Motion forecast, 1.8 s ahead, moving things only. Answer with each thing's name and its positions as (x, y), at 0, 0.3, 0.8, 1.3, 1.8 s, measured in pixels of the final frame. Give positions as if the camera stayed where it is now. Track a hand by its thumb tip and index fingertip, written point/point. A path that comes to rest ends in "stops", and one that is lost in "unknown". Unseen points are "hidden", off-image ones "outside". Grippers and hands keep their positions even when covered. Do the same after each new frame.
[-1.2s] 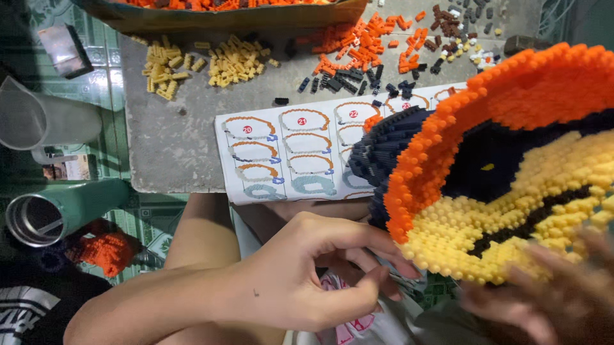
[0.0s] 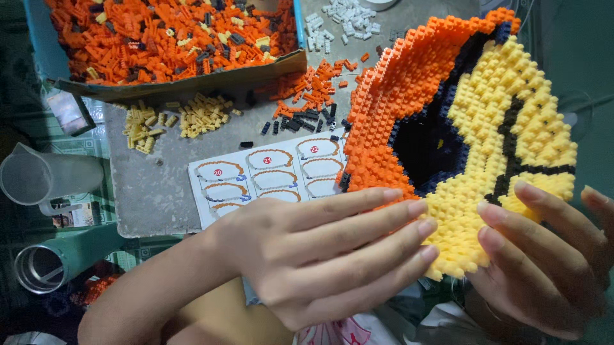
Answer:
orange, yellow and navy building-block model: (456, 149) (461, 147) (482, 152) (488, 152) (494, 148)
left hand: (402, 283)/(435, 253) (409, 288)/(440, 254) (410, 260)/(435, 232) (444, 255)/(471, 241) (445, 252)/(469, 231)
right hand: (494, 257)/(484, 241) (491, 264)/(487, 240) (510, 279)/(524, 244) (504, 286)/(540, 242) (518, 285)/(551, 233)

